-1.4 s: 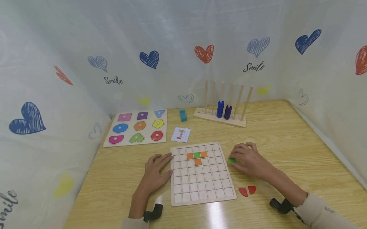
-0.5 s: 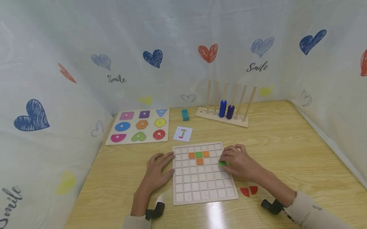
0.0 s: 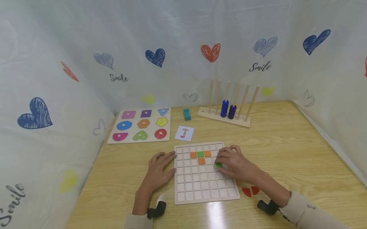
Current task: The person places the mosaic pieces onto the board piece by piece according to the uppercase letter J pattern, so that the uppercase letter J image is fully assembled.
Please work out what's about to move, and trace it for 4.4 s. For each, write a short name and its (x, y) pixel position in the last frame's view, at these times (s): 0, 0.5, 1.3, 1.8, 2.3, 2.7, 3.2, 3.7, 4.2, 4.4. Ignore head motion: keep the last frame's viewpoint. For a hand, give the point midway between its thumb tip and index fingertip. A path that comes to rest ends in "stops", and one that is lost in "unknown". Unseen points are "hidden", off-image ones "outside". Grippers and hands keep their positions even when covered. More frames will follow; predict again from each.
green square tile: (218, 165) (211, 167) (203, 168) stops
right hand: (216, 168) (208, 170) (200, 172) (200, 171) (200, 171) (203, 170) (217, 170) (231, 169) (242, 170) (245, 170)

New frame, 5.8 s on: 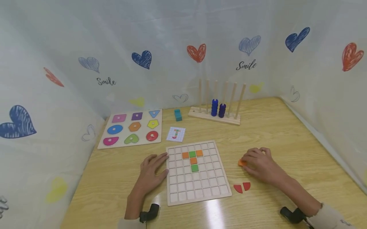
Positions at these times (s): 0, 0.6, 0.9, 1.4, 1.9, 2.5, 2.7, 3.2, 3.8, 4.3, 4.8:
orange square tile: (242, 163) (230, 164) (226, 165) (219, 168) (211, 171) (202, 173) (199, 175) stops
right hand: (242, 166) (230, 168) (226, 169) (219, 170) (211, 174) (201, 176) (197, 177) (194, 179) (196, 178) (209, 177) (223, 177)

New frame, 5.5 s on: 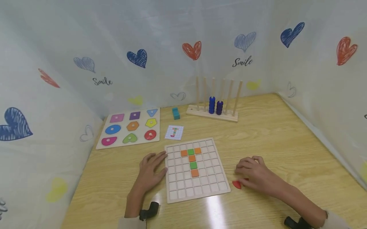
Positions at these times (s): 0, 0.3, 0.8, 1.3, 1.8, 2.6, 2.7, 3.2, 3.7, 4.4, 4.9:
red quarter-circle tile: hidden (245, 181) (245, 181) (245, 181) (241, 180) (241, 179) (240, 179) (231, 176) (221, 175) (207, 177) (200, 179)
right hand: (237, 178) (241, 181) (243, 183) (244, 184) (240, 183) (239, 182) (239, 181) (228, 179) (218, 178) (204, 180) (197, 183)

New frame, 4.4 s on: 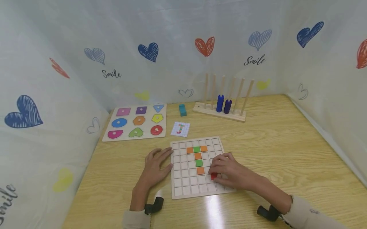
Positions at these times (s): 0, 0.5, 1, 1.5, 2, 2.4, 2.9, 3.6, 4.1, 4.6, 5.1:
red quarter-circle tile: (214, 176) (207, 178) (204, 180) stops
red quarter-circle tile: hidden hidden hidden hidden hidden hidden hidden (241, 183) (241, 183) (238, 180) (228, 177)
right hand: (211, 179) (203, 181) (201, 184) (198, 183) (199, 183) (209, 180) (226, 179) (238, 185) (240, 187) (237, 183) (228, 180)

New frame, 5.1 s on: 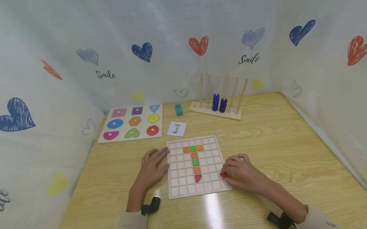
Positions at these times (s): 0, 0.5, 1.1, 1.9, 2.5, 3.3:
red quarter-circle tile: (224, 176) (216, 175) (209, 175) (200, 176) (195, 177) (190, 178)
right hand: (223, 178) (214, 179) (208, 179) (198, 180) (192, 181) (187, 183)

